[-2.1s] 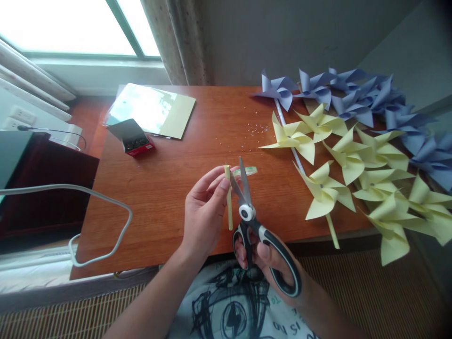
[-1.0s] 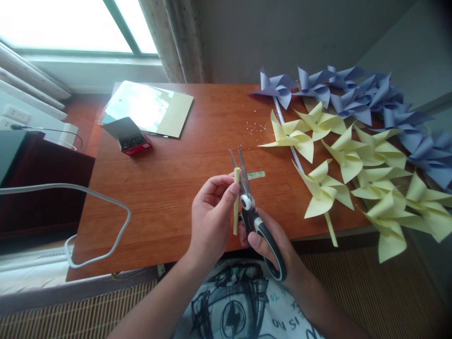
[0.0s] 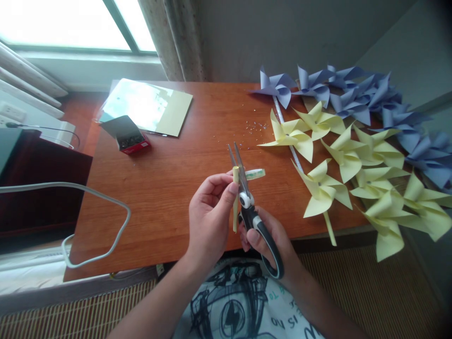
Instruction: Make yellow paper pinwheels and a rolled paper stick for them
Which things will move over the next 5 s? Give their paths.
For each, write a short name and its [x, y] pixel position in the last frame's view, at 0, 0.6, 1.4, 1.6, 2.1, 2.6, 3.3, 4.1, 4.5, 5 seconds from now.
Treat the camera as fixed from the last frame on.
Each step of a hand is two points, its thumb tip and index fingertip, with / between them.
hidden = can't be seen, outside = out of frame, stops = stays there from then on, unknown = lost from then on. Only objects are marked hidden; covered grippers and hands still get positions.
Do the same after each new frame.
black and white scissors: [246, 202] [272, 197] [234, 160] stops
rolled yellow paper stick: [235, 200] [217, 191] [210, 196] [215, 198] [223, 203] [222, 197] [213, 195] [223, 187] [231, 204] [238, 237]
small roll of clear tape: [254, 174] [231, 163] [225, 168] [232, 171] [238, 176] [239, 178] [249, 175] [262, 174] [258, 177] [241, 198]
left hand: [239, 184]/[234, 183] [220, 175]/[215, 172] [214, 177]/[210, 176] [221, 180]/[218, 177] [230, 187]/[228, 182] [229, 187]/[227, 183] [209, 173]/[205, 173] [207, 187]/[196, 182] [206, 211]/[215, 202] [256, 222]/[253, 234]
right hand: [246, 233]/[245, 229] [268, 231]/[263, 217] [249, 179]/[249, 167] [248, 179]/[242, 162] [232, 182]/[223, 173] [230, 187]/[225, 168] [247, 178]/[246, 176] [269, 169]/[265, 176] [257, 176]/[257, 174] [240, 196]/[238, 194]

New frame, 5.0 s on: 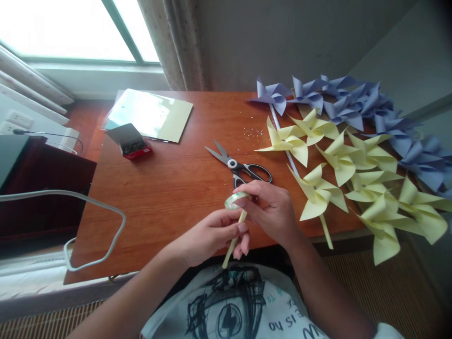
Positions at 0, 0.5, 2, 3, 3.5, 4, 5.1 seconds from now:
rolled yellow paper stick: [234, 239] [219, 214] [234, 209] [216, 220] [224, 205] [228, 199] [225, 198]
small roll of clear tape: [237, 201] [253, 196] [252, 212] [242, 197] [241, 195] [240, 191] [239, 196]
left hand: [252, 224]/[250, 236] [228, 200]/[233, 212] [239, 209]/[248, 196] [232, 199]/[240, 194] [233, 201]/[239, 194] [231, 205]/[237, 194] [228, 207]/[236, 196]
right hand: [236, 199]/[234, 197] [255, 189]/[258, 183] [243, 194]/[239, 192] [249, 198]/[243, 196] [249, 195]/[242, 191] [249, 196]/[245, 191] [253, 196]/[255, 200]

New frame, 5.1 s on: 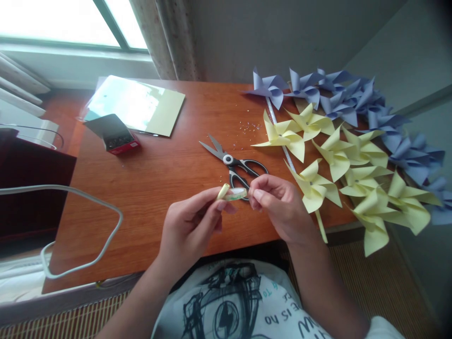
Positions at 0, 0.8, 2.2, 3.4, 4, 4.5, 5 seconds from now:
rolled yellow paper stick: [221, 196] [221, 195] [242, 183] [239, 188] [233, 199] [229, 214] [228, 213]
small roll of clear tape: [236, 194] [235, 193] [237, 176] [244, 191] [247, 195] [251, 192] [253, 194]
left hand: [224, 205]/[232, 194] [225, 202]/[233, 191] [238, 194]/[243, 189] [243, 199]/[240, 195] [238, 192]/[234, 199] [241, 195]/[235, 199] [236, 198]/[232, 199]
right hand: [251, 194]/[252, 198] [248, 188]/[249, 195] [246, 184]/[243, 182] [250, 190]/[245, 189] [245, 198]/[245, 201] [244, 199]/[249, 204] [239, 197]/[253, 206]

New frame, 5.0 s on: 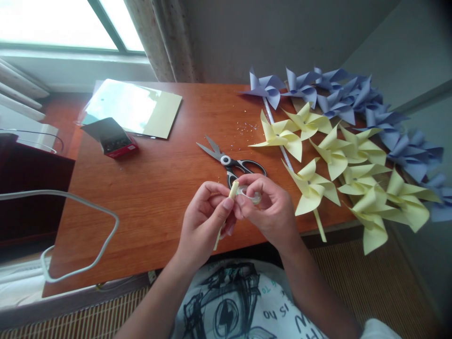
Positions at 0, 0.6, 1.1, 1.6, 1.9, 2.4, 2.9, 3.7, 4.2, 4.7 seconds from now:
rolled yellow paper stick: [225, 215] [232, 196] [232, 197] [233, 207] [235, 210] [228, 217] [230, 213] [223, 199] [214, 212] [210, 211]
small roll of clear tape: [249, 195] [250, 192] [252, 191] [254, 193] [258, 195] [254, 196] [251, 193] [241, 191] [234, 187] [230, 185]
left hand: [232, 200]/[229, 200] [238, 199]/[233, 199] [241, 199]/[235, 197] [237, 200]/[238, 200] [239, 199]/[240, 202] [241, 202]/[234, 200] [234, 200]/[237, 203] [227, 197]/[226, 195] [223, 194]/[224, 183] [218, 192]/[220, 179]
right hand: [236, 198]/[250, 207] [237, 193]/[247, 202] [238, 194]/[247, 200] [238, 194]/[238, 187] [239, 195]/[239, 193] [241, 200]/[235, 193] [238, 193]/[234, 187] [234, 196]/[227, 183] [227, 191]/[223, 181] [224, 188]/[221, 179]

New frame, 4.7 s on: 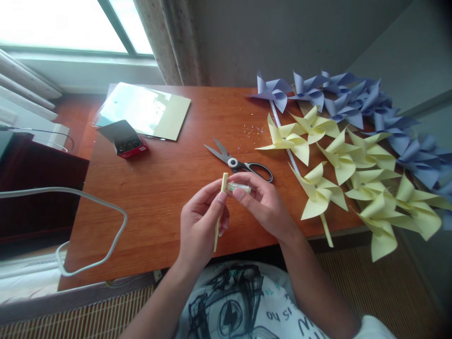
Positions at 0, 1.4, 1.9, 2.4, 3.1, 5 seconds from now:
black and white scissors: [233, 163] [233, 163] [234, 164] [249, 157] [247, 170] [257, 217]
rolled yellow paper stick: [220, 212] [217, 207] [213, 187] [196, 205] [223, 217] [224, 207]
small roll of clear tape: [239, 187] [227, 186] [220, 182] [207, 179] [230, 188] [225, 179]
left hand: [228, 194]/[229, 181] [223, 189]/[221, 178] [218, 187]/[217, 176] [207, 183]/[205, 169] [224, 194]/[223, 185] [219, 189]/[211, 177]
right hand: [234, 190]/[229, 181] [237, 183]/[235, 172] [247, 189]/[253, 170] [253, 196]/[251, 184] [240, 196]/[246, 176] [289, 247]/[257, 238]

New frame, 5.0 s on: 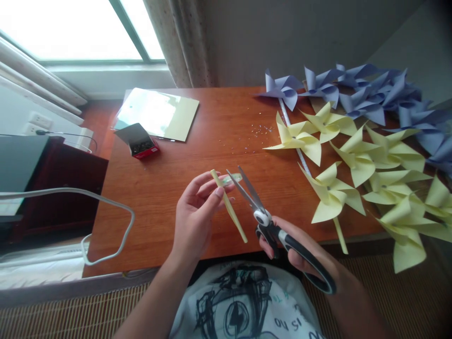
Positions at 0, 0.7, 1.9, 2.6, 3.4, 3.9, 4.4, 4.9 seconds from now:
black and white scissors: [263, 218] [257, 225] [249, 220] [252, 223] [251, 223] [255, 226] [293, 195] [267, 168]
rolled yellow paper stick: [230, 207] [232, 208] [231, 203] [230, 204] [227, 201] [219, 199] [225, 206] [232, 221]
small roll of clear tape: [231, 179] [236, 181] [236, 174] [236, 175] [233, 174] [227, 175] [234, 179] [245, 188]
left hand: [225, 189]/[217, 177] [228, 192]/[217, 179] [227, 191]/[223, 187] [228, 193]/[221, 188] [228, 193]/[220, 189] [224, 192]/[216, 188] [225, 194]/[220, 189] [236, 200]/[233, 199]
right hand: [295, 251]/[264, 239] [283, 259]/[263, 251] [261, 253]/[251, 246] [274, 263]/[254, 252] [268, 259]/[256, 252] [278, 264]/[263, 262] [265, 231]/[270, 207] [245, 193]/[262, 176]

